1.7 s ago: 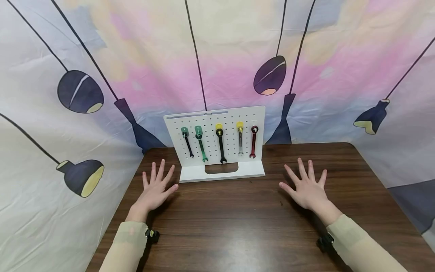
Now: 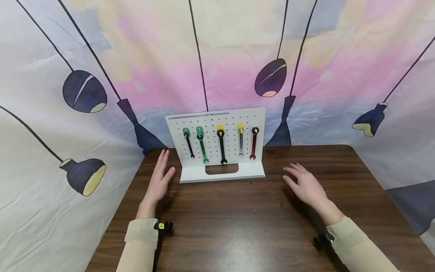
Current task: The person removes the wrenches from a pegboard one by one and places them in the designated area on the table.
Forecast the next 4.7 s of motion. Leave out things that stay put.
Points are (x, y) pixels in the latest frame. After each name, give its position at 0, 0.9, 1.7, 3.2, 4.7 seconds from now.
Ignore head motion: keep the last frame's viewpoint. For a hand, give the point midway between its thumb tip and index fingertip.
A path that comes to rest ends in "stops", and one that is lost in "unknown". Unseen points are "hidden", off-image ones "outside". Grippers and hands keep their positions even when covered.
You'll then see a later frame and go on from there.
left hand: (165, 159) (169, 149) (170, 149) (172, 146) (172, 146)
right hand: (279, 173) (266, 165) (256, 163) (252, 156) (250, 144)

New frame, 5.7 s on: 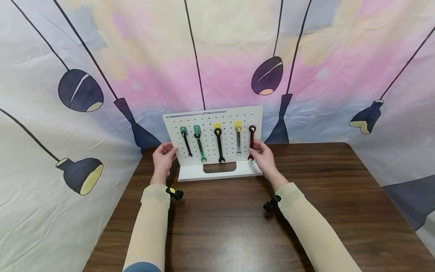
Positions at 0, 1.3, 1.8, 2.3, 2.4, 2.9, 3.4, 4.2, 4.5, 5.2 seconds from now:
red combination wrench: (251, 143) (252, 146) (252, 147) (253, 148) (253, 148) (253, 148) (255, 149) (257, 155) (263, 160) (273, 166)
right hand: (245, 145) (246, 149) (246, 149) (247, 150) (247, 150) (248, 151) (248, 151) (250, 157) (256, 162) (268, 166)

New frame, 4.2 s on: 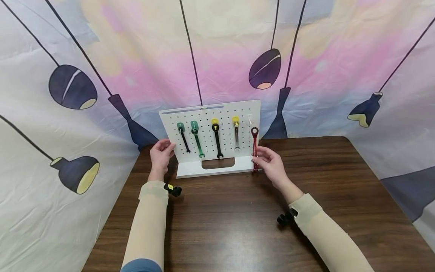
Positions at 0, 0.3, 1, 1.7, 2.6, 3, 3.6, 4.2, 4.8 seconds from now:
red combination wrench: (256, 150) (261, 156) (272, 161) (273, 163) (272, 166) stops
right hand: (249, 153) (255, 158) (266, 161) (267, 164) (266, 166) stops

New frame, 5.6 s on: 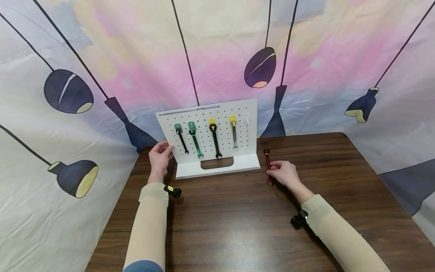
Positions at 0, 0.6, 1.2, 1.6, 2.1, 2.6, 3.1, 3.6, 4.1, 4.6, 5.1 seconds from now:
right hand: (264, 168) (264, 167) (262, 156) (252, 151) (241, 145) (235, 142) (234, 139) (232, 136) (230, 137) (228, 137) (227, 139)

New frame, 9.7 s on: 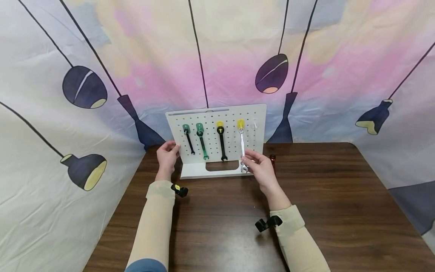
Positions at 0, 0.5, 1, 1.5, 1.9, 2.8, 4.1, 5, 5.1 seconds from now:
silver combination wrench: (243, 150) (243, 148) (243, 148) (245, 150) (254, 157) (277, 164) (282, 169) stops
right hand: (238, 155) (238, 154) (238, 154) (240, 157) (249, 162) (271, 168) (276, 172) stops

